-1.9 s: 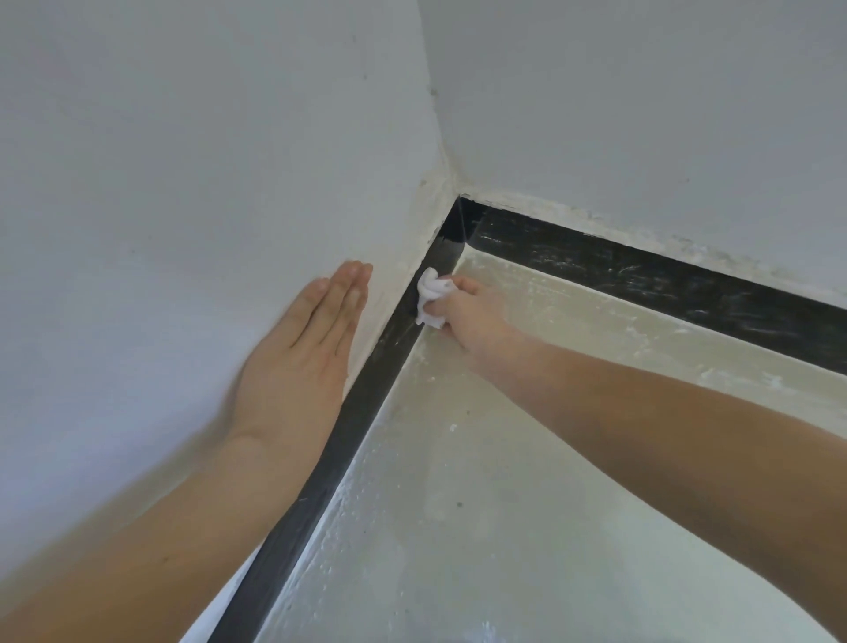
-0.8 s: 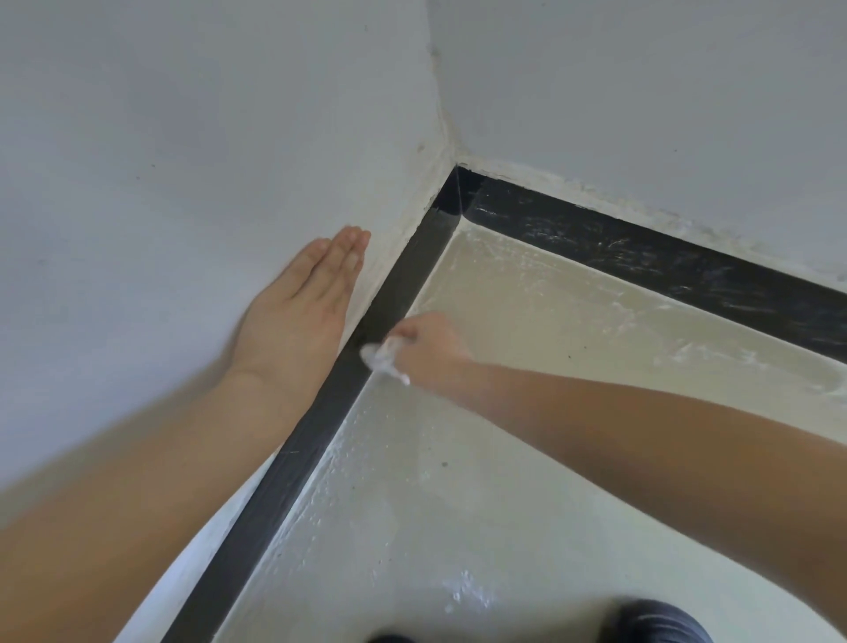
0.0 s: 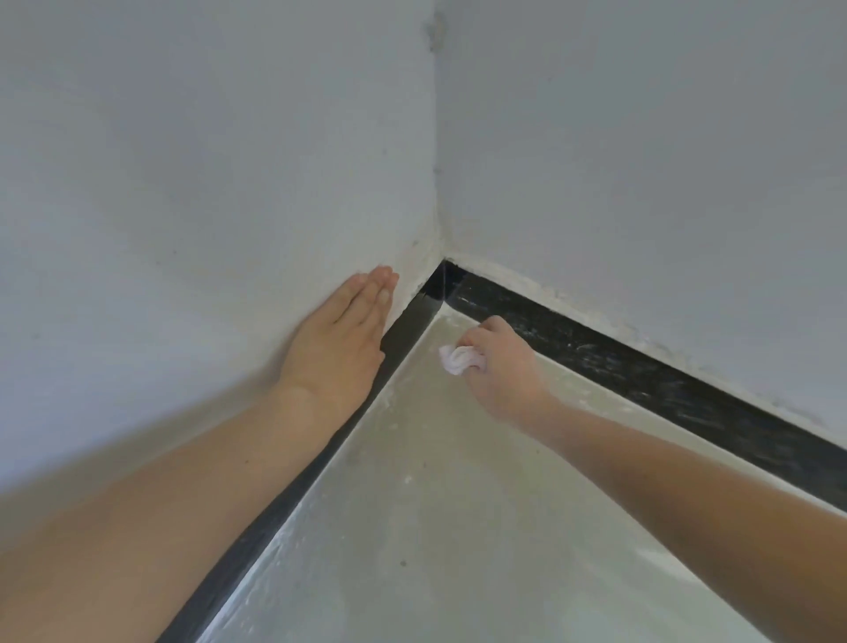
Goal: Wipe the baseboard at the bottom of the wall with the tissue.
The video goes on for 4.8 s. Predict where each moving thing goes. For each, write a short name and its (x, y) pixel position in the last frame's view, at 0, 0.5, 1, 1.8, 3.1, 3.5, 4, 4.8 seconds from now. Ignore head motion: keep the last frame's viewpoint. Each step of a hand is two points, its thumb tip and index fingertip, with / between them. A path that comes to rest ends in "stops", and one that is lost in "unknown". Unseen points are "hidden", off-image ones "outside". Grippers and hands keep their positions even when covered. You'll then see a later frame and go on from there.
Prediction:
white tissue: (459, 358) (449, 278) (468, 314) (477, 321) (457, 293) (527, 332) (574, 373) (630, 369)
left hand: (395, 338)/(399, 273) (410, 319)/(410, 256) (409, 324)/(407, 258) (398, 330)/(410, 270) (406, 329)/(409, 262) (408, 330)/(412, 269) (494, 294)/(505, 220) (566, 260)/(558, 165)
right hand: (473, 363)/(456, 357) (468, 304)/(486, 318) (476, 351)/(469, 358) (478, 364)/(474, 375) (461, 325)/(456, 332) (544, 372)/(536, 377) (588, 419)/(580, 431) (677, 413)/(673, 420)

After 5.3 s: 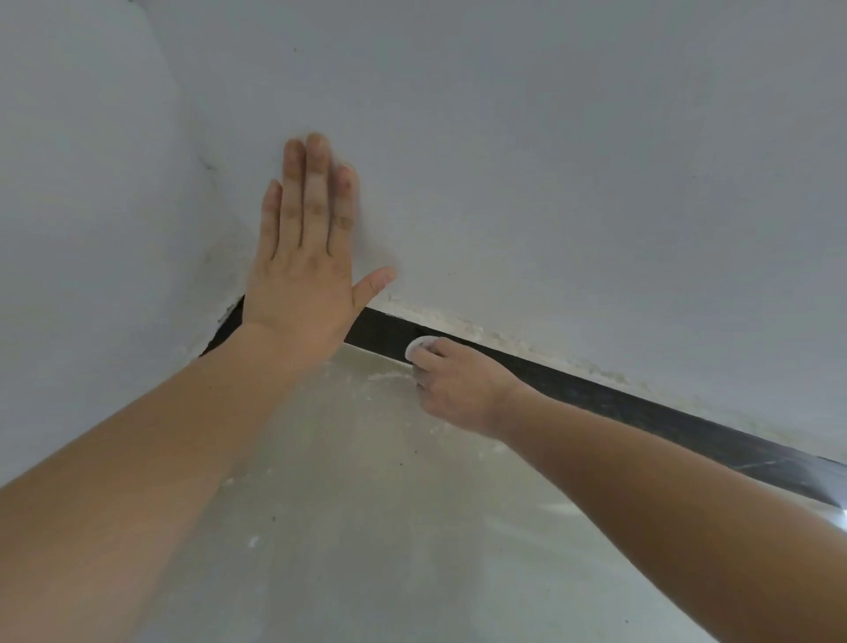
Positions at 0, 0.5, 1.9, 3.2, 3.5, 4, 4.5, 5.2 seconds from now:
white tissue: (420, 347) (533, 394) outside (826, 489) (719, 446) (723, 493) (610, 428) (567, 412)
left hand: (397, 261)/(335, 156) (422, 260)/(335, 158) (705, 361)/(759, 273) (622, 330)/(665, 237) (602, 327)/(622, 232) (600, 328)/(628, 234) (601, 334)/(635, 237) (527, 336)/(550, 258)
right hand: (451, 390)/(451, 397) (548, 426)/(537, 434) (832, 510)/outside (804, 497)/(821, 499) (699, 461)/(710, 451) (723, 497)/(731, 499) (612, 433)/(621, 432) (568, 418)/(578, 415)

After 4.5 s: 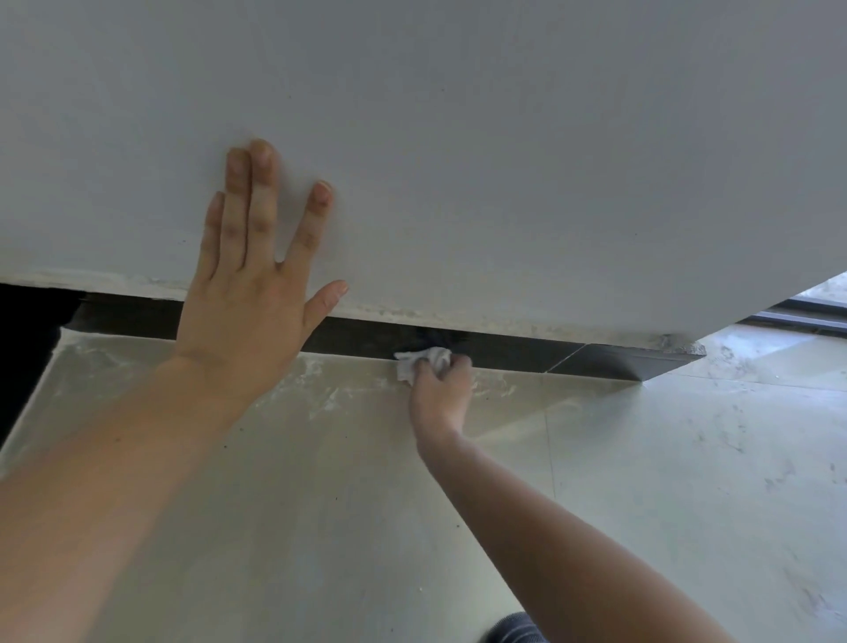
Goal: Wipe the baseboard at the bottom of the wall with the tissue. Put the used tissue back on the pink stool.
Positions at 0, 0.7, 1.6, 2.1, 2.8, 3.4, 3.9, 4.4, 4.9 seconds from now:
white tissue: (422, 362) (373, 357) (295, 351) (304, 348) (312, 350) (346, 414) hidden hidden hidden
left hand: (341, 275)/(311, 170) (283, 292)/(257, 207) (240, 277)/(216, 193) (172, 282)/(145, 207) (153, 290)/(141, 212) (113, 354)/(85, 254) unknown
right hand: (425, 366)/(432, 363) (379, 362)/(379, 357) (293, 368)/(287, 349) (342, 380)/(321, 357) (327, 359)/(299, 334) (348, 408)/(353, 404) unknown

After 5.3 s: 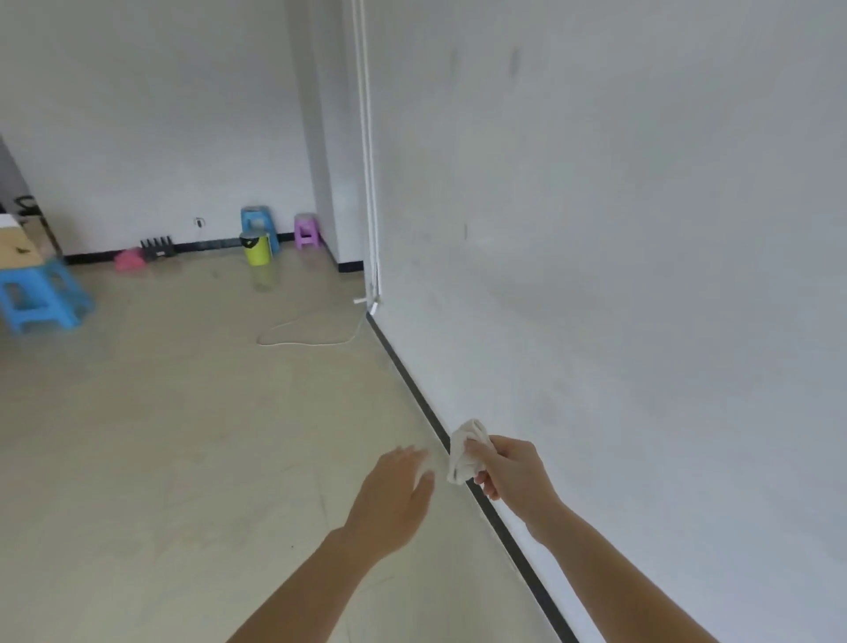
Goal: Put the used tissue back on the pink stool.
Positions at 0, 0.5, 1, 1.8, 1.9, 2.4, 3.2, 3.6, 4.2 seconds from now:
white tissue: (466, 451) (360, 291) (278, 256) (246, 211) (241, 208) (230, 194) (258, 168) (268, 168) (285, 167)
left hand: (429, 463)/(430, 436) (355, 299)/(352, 296) (268, 257)/(271, 264) (240, 206)/(241, 208) (234, 204)/(240, 206) (226, 183)/(229, 191) (253, 167)/(255, 168) (263, 173)/(263, 171) (284, 168)/(284, 168)
right hand: (469, 445)/(477, 474) (360, 287)/(363, 298) (286, 253)/(286, 257) (254, 210)/(251, 212) (249, 206)/(245, 203) (232, 192)/(232, 190) (263, 165)/(263, 164) (272, 167)/(271, 167) (284, 164)/(285, 163)

